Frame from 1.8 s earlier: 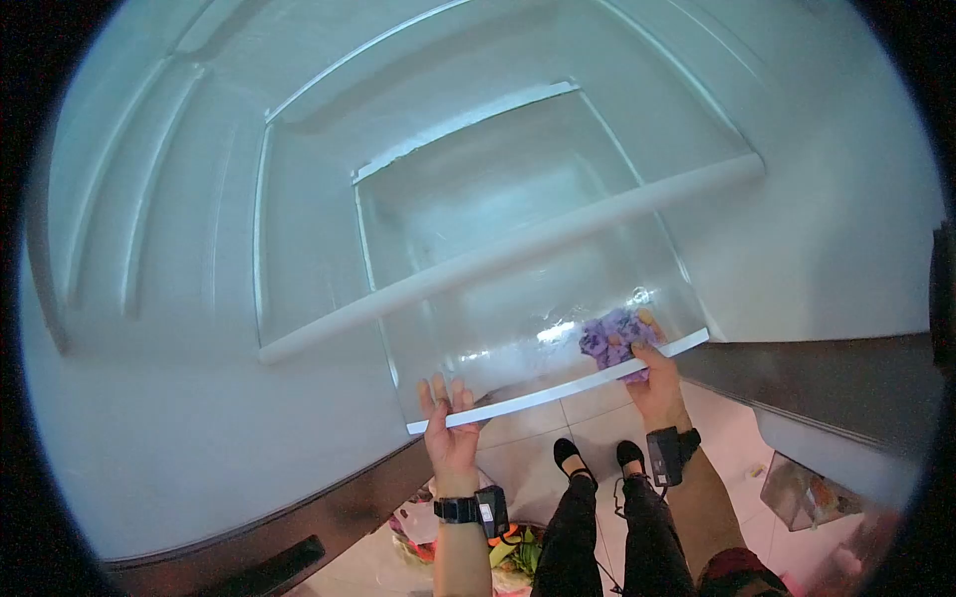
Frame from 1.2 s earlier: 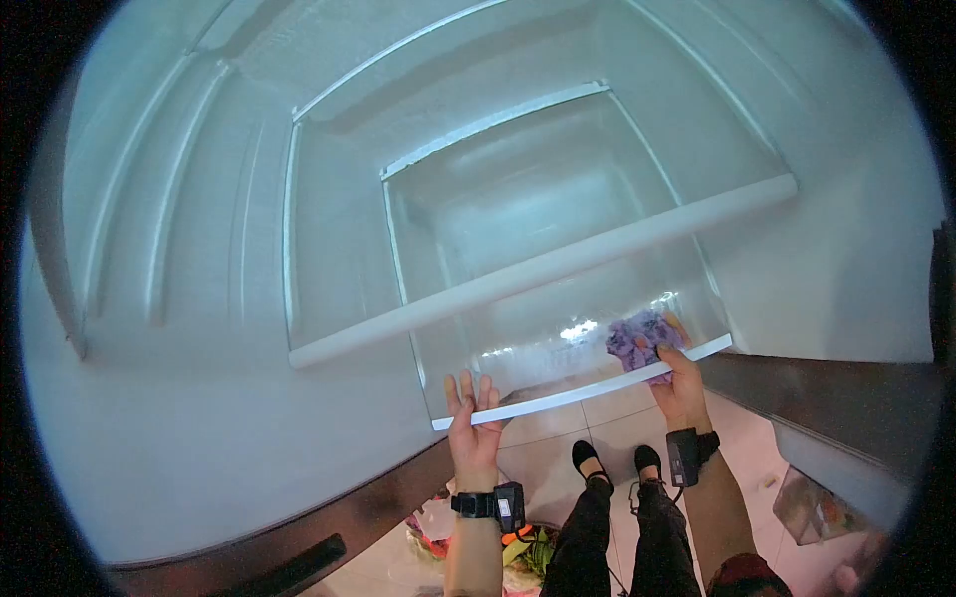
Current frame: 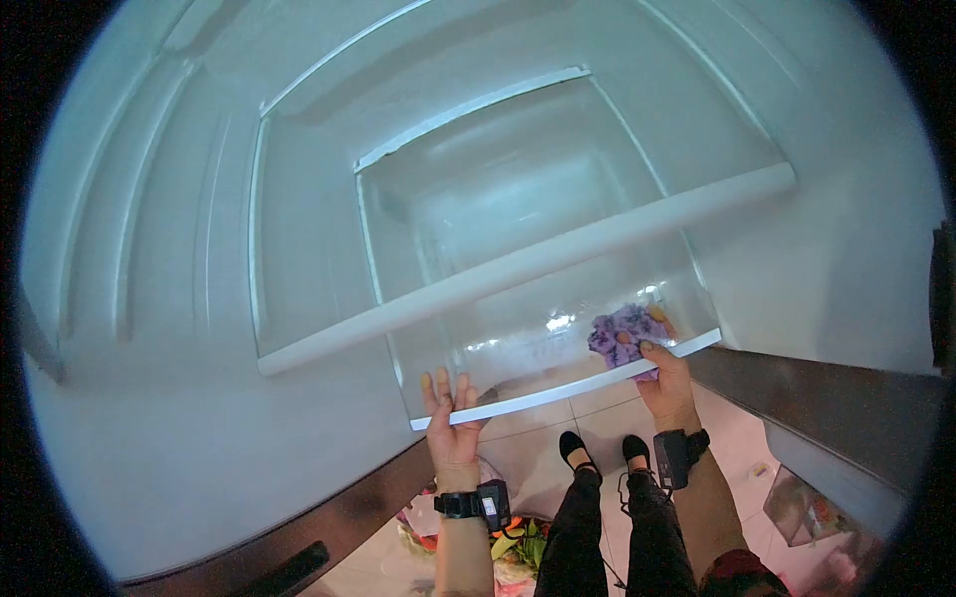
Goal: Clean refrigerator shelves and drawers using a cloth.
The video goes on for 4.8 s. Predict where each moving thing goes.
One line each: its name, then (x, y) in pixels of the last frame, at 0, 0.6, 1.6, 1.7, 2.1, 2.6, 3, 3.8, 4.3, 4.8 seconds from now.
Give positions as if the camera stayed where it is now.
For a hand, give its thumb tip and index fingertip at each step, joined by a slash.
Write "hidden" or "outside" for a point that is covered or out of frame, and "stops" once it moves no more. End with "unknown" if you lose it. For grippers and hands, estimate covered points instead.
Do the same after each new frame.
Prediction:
purple cloth: (626, 337) (628, 339) (611, 357) (610, 374) (648, 461) (743, 543) (796, 527) (777, 576) (753, 566) (770, 541)
glass shelf with flat white trim: (523, 254) (529, 253) (509, 252) (502, 252) (509, 245) stops
left hand: (445, 393)/(427, 370) (445, 393)/(425, 370) (441, 391)/(435, 369) (443, 403)/(441, 381) (481, 449)/(489, 437) (526, 542)/(523, 530) (485, 577)/(478, 562) outside/(446, 588) outside/(463, 595) outside/(464, 584)
right hand: (645, 340)/(651, 305) (646, 336)/(651, 303) (641, 331)/(629, 321) (644, 351)/(633, 339) (643, 446)/(644, 442) (742, 524)/(745, 517) (808, 505)/(809, 497) (787, 563)/(790, 556) (761, 557)/(762, 551) (772, 532)/(773, 532)

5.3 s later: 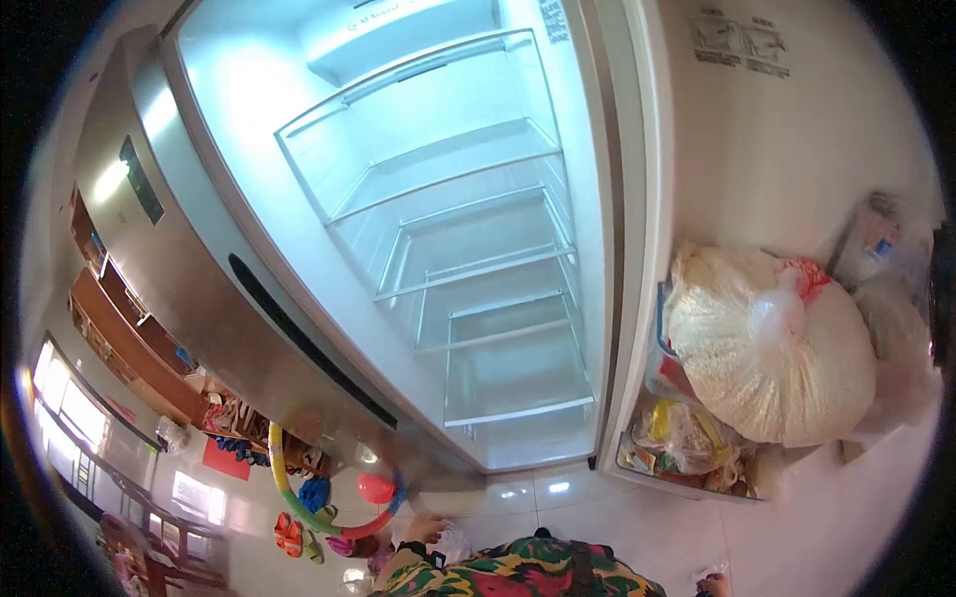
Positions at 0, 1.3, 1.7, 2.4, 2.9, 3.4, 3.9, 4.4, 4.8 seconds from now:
purple cloth: (711, 581) (694, 551) (699, 550) (667, 553) (653, 546) (578, 467) (543, 348) (539, 332) (540, 329)
left hand: (446, 523)/(445, 519) (434, 539)/(433, 533) (433, 544)/(433, 538) (433, 532)/(434, 527) (436, 521)/(436, 516) (461, 429)/(459, 422) (438, 342)/(440, 341) (442, 342)/(435, 334) (443, 342)/(435, 331)
right hand: (702, 579)/(704, 579) (688, 542)/(690, 539) (686, 551)/(691, 545) (657, 548)/(663, 542) (643, 545)/(647, 540) (569, 459)/(570, 452) (560, 324)/(552, 327) (547, 322)/(554, 312) (548, 323)/(554, 310)

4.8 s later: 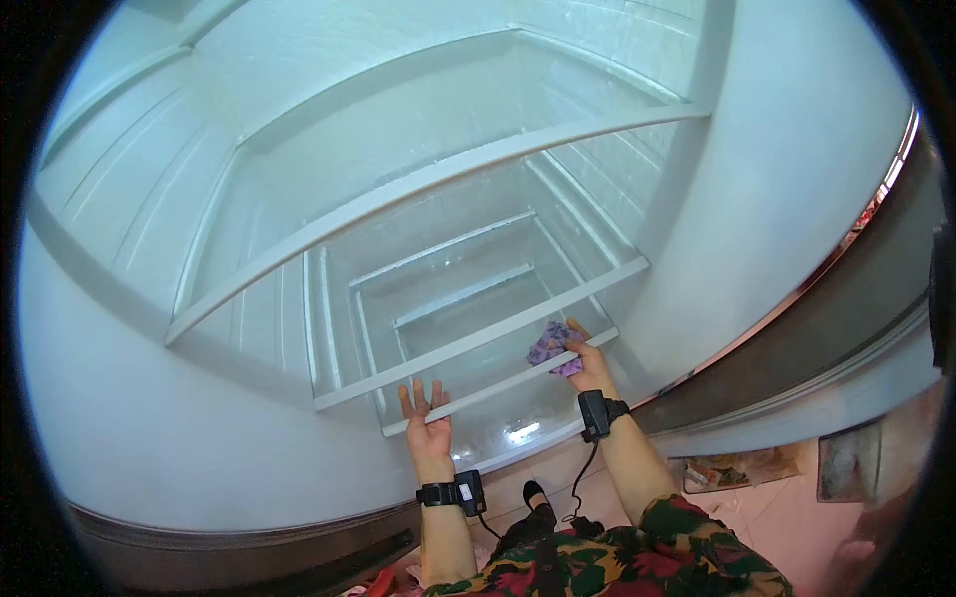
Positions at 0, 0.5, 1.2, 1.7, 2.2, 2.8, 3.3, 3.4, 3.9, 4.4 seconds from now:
glass shelf with rounded white trim: (471, 310) (478, 318) (473, 313) (470, 310) (466, 302) (463, 298) (462, 294) stops
left hand: (424, 400)/(405, 382) (425, 408)/(398, 386) (415, 406)/(391, 384) (414, 409)/(391, 387) (406, 403)/(384, 381) (406, 403)/(382, 377) (402, 402)/(376, 376) (401, 401)/(376, 376) (404, 399)/(378, 373) (401, 391)/(375, 371)
right hand: (569, 339)/(569, 315) (576, 339)/(574, 316) (574, 329)/(571, 309) (574, 327)/(569, 308) (574, 325)/(570, 304) (574, 326)/(571, 304) (577, 325)/(574, 300) (577, 324)/(574, 299) (576, 325)/(574, 296) (575, 316)/(572, 294)

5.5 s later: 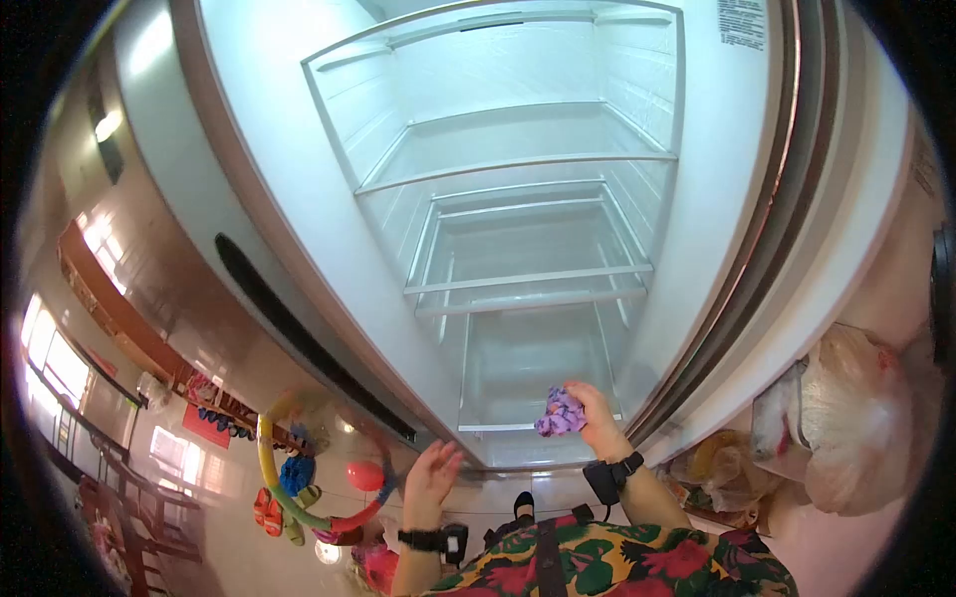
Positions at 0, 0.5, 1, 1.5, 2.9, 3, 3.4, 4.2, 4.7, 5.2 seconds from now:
purple cloth: (560, 412) (547, 512) (596, 568) (666, 596) outside outside outside outside outside outside
left hand: (435, 448)/(438, 440) outside outside unknown
right hand: (573, 385)/(566, 380) (550, 499)/(542, 481) (586, 558)/(580, 551) (652, 589)/(653, 588) outside outside outside outside outside outside

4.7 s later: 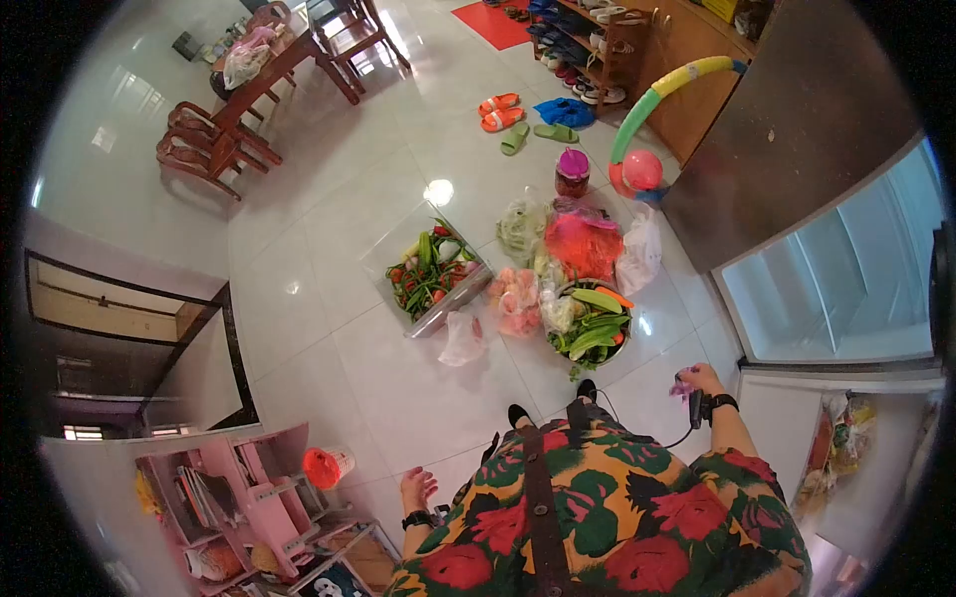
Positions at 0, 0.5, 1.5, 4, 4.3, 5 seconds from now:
purple cloth: (683, 387) (658, 401) (677, 407) hidden (588, 201) (676, 257)
jar with magenta lid: (572, 172) (572, 172) (572, 172) hidden (589, 215) (617, 315)
right hand: (679, 369)/(682, 372) (656, 387)/(665, 385) (676, 401)/(686, 398) unknown

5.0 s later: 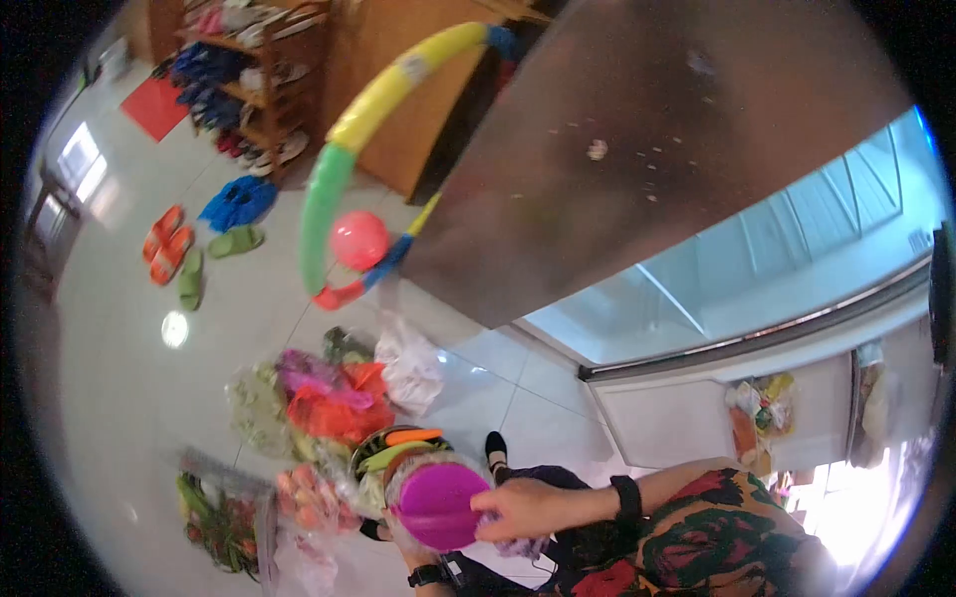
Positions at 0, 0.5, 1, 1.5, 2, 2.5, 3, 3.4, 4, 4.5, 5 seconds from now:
purple cloth: (518, 543) (738, 431) (779, 312) (744, 226) (721, 204) (706, 192) (712, 193) (717, 195) (742, 318) (761, 235) (767, 241)
jar with magenta lid: (441, 506) (712, 376) (788, 264) (742, 189) (714, 168) (698, 163) (684, 157) (701, 161) stops
left hand: (392, 501)/(407, 480) (610, 393)/(619, 391) (710, 274)/(712, 285) (680, 190)/(686, 204) (665, 183)/(668, 190) (668, 168)/(665, 175) (671, 161)/(663, 167) (673, 176)/(671, 186) (682, 250)/(672, 253) (738, 145)/(727, 139) (738, 154)/(725, 140)
right hand: (484, 539)/(489, 529) (730, 404)/(721, 399) (781, 283)/(765, 282) (742, 202)/(735, 199) (719, 179)/(710, 176) (705, 168)/(699, 164) (681, 182)/(682, 180) (718, 199)/(720, 184) (746, 297)/(739, 295) (777, 230)/(770, 225) (777, 235)/(775, 228)

